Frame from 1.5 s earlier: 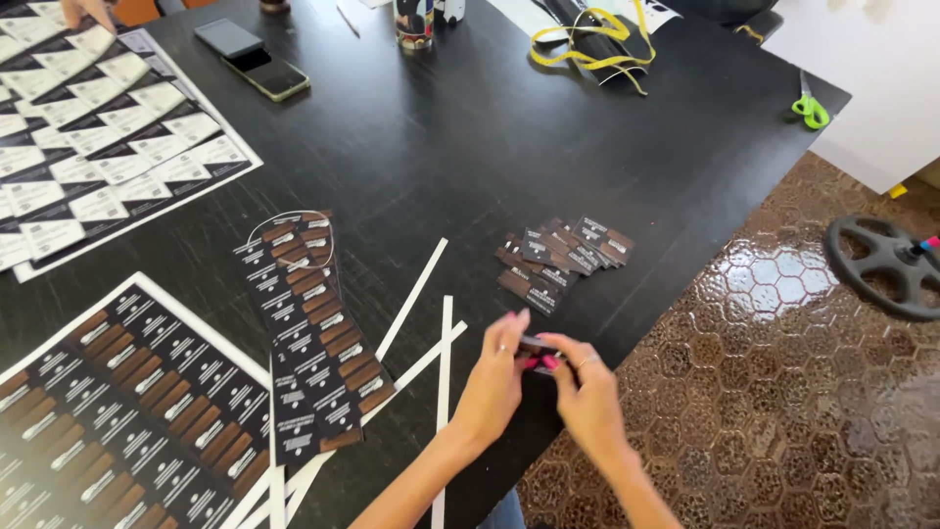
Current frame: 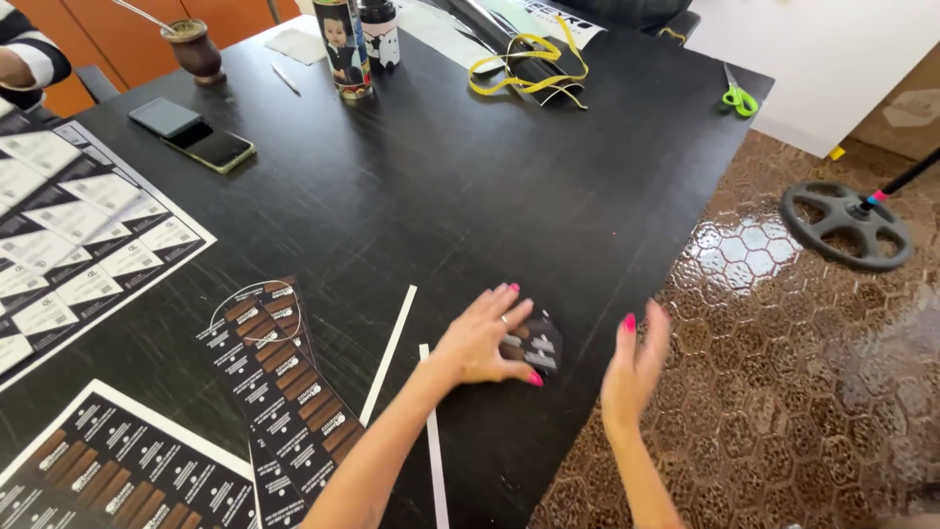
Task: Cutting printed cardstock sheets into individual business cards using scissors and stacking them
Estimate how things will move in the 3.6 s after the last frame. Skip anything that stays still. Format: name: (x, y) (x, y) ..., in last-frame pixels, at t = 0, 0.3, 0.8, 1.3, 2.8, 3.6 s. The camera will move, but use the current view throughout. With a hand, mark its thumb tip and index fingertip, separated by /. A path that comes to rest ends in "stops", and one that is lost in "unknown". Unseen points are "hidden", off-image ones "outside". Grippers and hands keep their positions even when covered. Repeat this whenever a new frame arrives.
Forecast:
pile of cut business cards: (532, 341) (598, 445) (565, 399) (515, 397) (517, 386) (524, 352)
left hand: (536, 384)/(530, 306) (596, 496)/(591, 395) (539, 439)/(506, 351) (496, 407)/(491, 356) (502, 413)/(505, 366) (325, 413)/(289, 384)
right hand: (621, 326)/(643, 306) (596, 442)/(602, 416) (569, 419)/(588, 383) (528, 412)/(567, 344) (545, 437)/(528, 362) (540, 352)/(552, 314)

